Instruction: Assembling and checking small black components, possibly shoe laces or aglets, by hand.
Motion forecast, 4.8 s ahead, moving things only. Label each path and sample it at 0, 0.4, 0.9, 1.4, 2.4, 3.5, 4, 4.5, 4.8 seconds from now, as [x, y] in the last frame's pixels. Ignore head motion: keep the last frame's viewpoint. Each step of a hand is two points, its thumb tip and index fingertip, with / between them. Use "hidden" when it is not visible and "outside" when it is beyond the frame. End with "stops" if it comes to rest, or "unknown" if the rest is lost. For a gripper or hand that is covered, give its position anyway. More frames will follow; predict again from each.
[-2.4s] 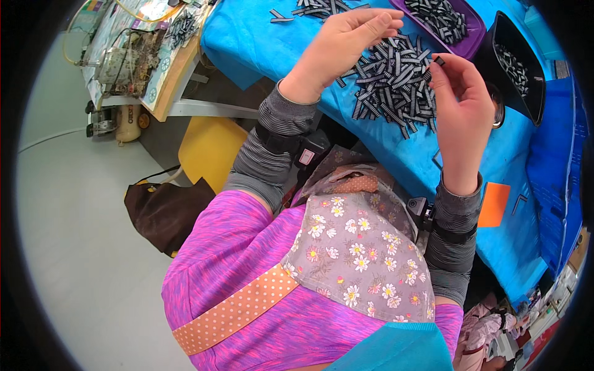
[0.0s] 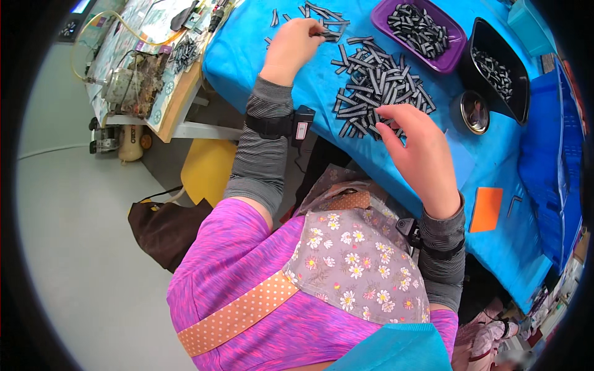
black striped ribbon piece: [383, 121] [387, 95] [406, 83] [412, 84] hidden [413, 103] [398, 104] [398, 108] [391, 111]
black striped ribbon piece: [328, 34] [333, 16] [373, 46] [380, 79] hidden hidden hidden hidden hidden
black striped ribbon piece: [268, 41] [268, 41] [268, 41] [268, 41] [268, 41] hidden [290, 28] hidden hidden
left hand: [325, 38]/[319, 28] [336, 22]/[340, 19] [374, 55]/[378, 55] [365, 43]/[372, 45] [384, 71]/[389, 67] [298, 41]/[291, 33] [296, 40]/[304, 42] [309, 38]/[299, 26] [298, 38]/[295, 32]
right hand: [382, 128]/[385, 116] [383, 104]/[386, 92] [408, 81]/[407, 82] [413, 90]/[414, 85] [407, 82]/[410, 70] [416, 108]/[418, 102] [398, 111]/[401, 102] [395, 116]/[400, 102] [390, 118]/[393, 105]

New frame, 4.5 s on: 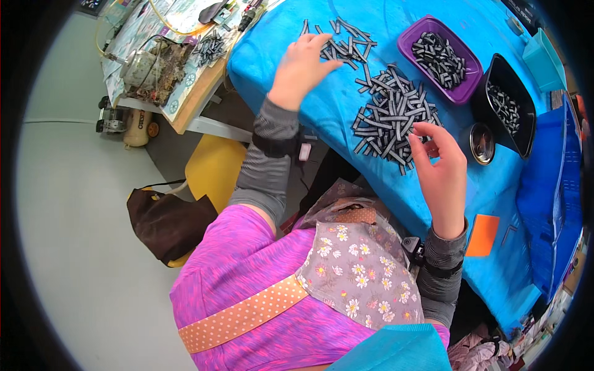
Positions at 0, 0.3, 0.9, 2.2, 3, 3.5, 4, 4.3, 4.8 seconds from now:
black striped ribbon piece: [415, 132] [408, 134] [433, 139] [407, 129] hidden hidden hidden hidden hidden
black striped ribbon piece: hidden [331, 39] [407, 110] hidden hidden hidden hidden hidden hidden
black striped ribbon piece: hidden hidden hidden [360, 58] [403, 84] [408, 87] [414, 94] [424, 102] [413, 113]
left hand: [339, 53]/[331, 40] [328, 51]/[326, 45] [388, 99]/[397, 91] [354, 58]/[352, 45] [396, 75]/[396, 75] [400, 79]/[402, 78] [407, 90]/[408, 86] [414, 105]/[415, 97] [404, 102]/[408, 92]
right hand: [411, 139]/[417, 127] [406, 140]/[411, 129] [414, 117]/[420, 100] [408, 137]/[410, 126] [412, 102]/[408, 101] [413, 106]/[414, 104] [420, 108]/[425, 103] [417, 112]/[424, 106] [421, 119]/[426, 117]

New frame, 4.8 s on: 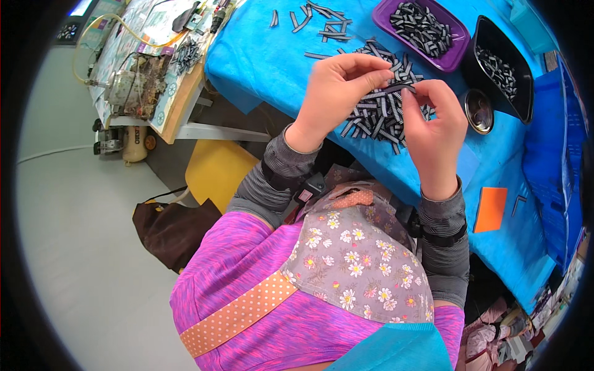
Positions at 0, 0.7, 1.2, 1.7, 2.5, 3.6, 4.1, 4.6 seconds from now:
black striped ribbon piece: hidden hidden [396, 96] [391, 109] hidden [397, 103] [395, 118] [389, 117]
black striped ribbon piece: hidden hidden hidden [338, 18] [382, 77] hidden hidden hidden
black striped ribbon piece: [275, 19] [275, 19] [275, 19] [275, 19] [275, 19] [275, 19] [283, 16] [335, 31]
left hand: [385, 78]/[389, 67] [339, 39]/[337, 31] [348, 39]/[349, 26] [333, 22]/[331, 17] [380, 78]/[385, 73] [343, 35]/[338, 31] [278, 21]/[270, 16] [329, 38]/[325, 32]
right hand: [407, 93]/[411, 91] [400, 99]/[409, 88] [395, 103]/[400, 92] [388, 113]/[390, 104] [422, 83]/[428, 70] [395, 111]/[397, 100] [397, 125]/[399, 113] [392, 124]/[392, 114]

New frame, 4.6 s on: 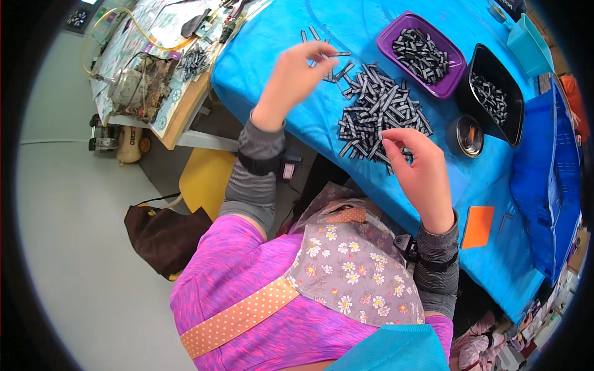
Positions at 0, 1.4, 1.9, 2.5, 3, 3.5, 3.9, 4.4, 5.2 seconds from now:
black striped ribbon piece: [385, 139] hidden hidden [418, 169] [431, 200] [456, 207] [430, 199] [431, 204] [433, 211]
left hand: [333, 60]/[329, 54] [321, 69]/[311, 64] [308, 41]/[298, 32] [368, 119]/[374, 103] [397, 136]/[411, 130] [431, 209]/[439, 191] [416, 205]/[428, 190] [413, 201]/[418, 197] unknown
right hand: [387, 145]/[388, 136] [407, 127]/[406, 118] [408, 133]/[408, 124] [421, 173]/[425, 166] [437, 210]/[440, 207] [452, 219]/[456, 221] [426, 213]/[428, 208] [426, 211]/[432, 205] [434, 218]/[435, 214]

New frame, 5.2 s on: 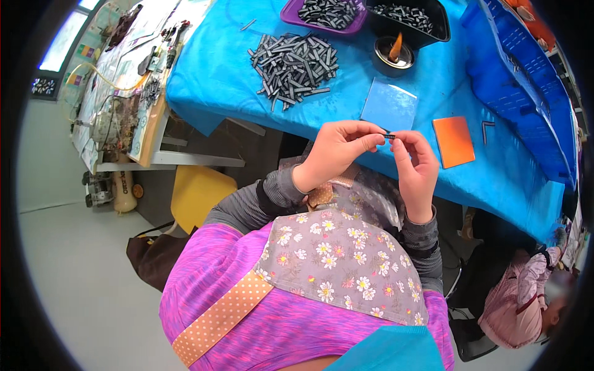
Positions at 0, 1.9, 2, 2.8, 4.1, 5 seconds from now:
orange square tile: [454, 141] [448, 135] [447, 134] [435, 130] [408, 116] [408, 121]
black striped ribbon piece: [389, 135] [385, 50] [385, 51] [383, 56] [386, 126] [386, 128]
right hand: [393, 142]/[393, 138] [447, 124]/[460, 127] [447, 122]/[459, 126] [443, 121]/[453, 120] [410, 107]/[422, 99] [410, 117]/[420, 104]

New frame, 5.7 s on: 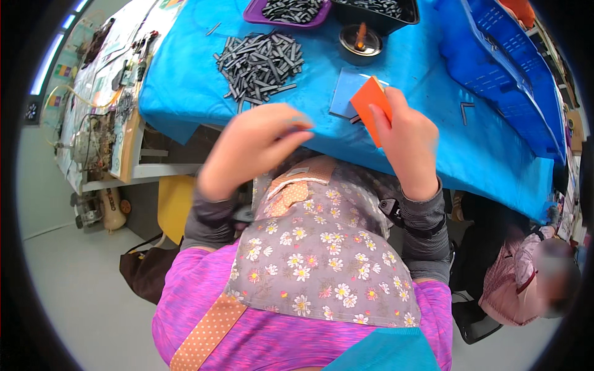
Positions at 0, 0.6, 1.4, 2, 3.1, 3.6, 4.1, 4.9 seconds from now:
orange square tile: [373, 110] [435, 108] [428, 108] stops
black striped ribbon piece: hidden hidden hidden hidden [314, 40] [330, 39] [341, 40] [343, 41]
left hand: [301, 139]/[302, 131] [340, 125]/[348, 120] outside [282, 38]/[276, 38] [312, 49]/[310, 43] [320, 42]/[321, 36] [331, 42]/[330, 35] [336, 42]/[327, 33]
right hand: [373, 109]/[384, 99] [447, 102]/[447, 101] [440, 104]/[439, 102] stops

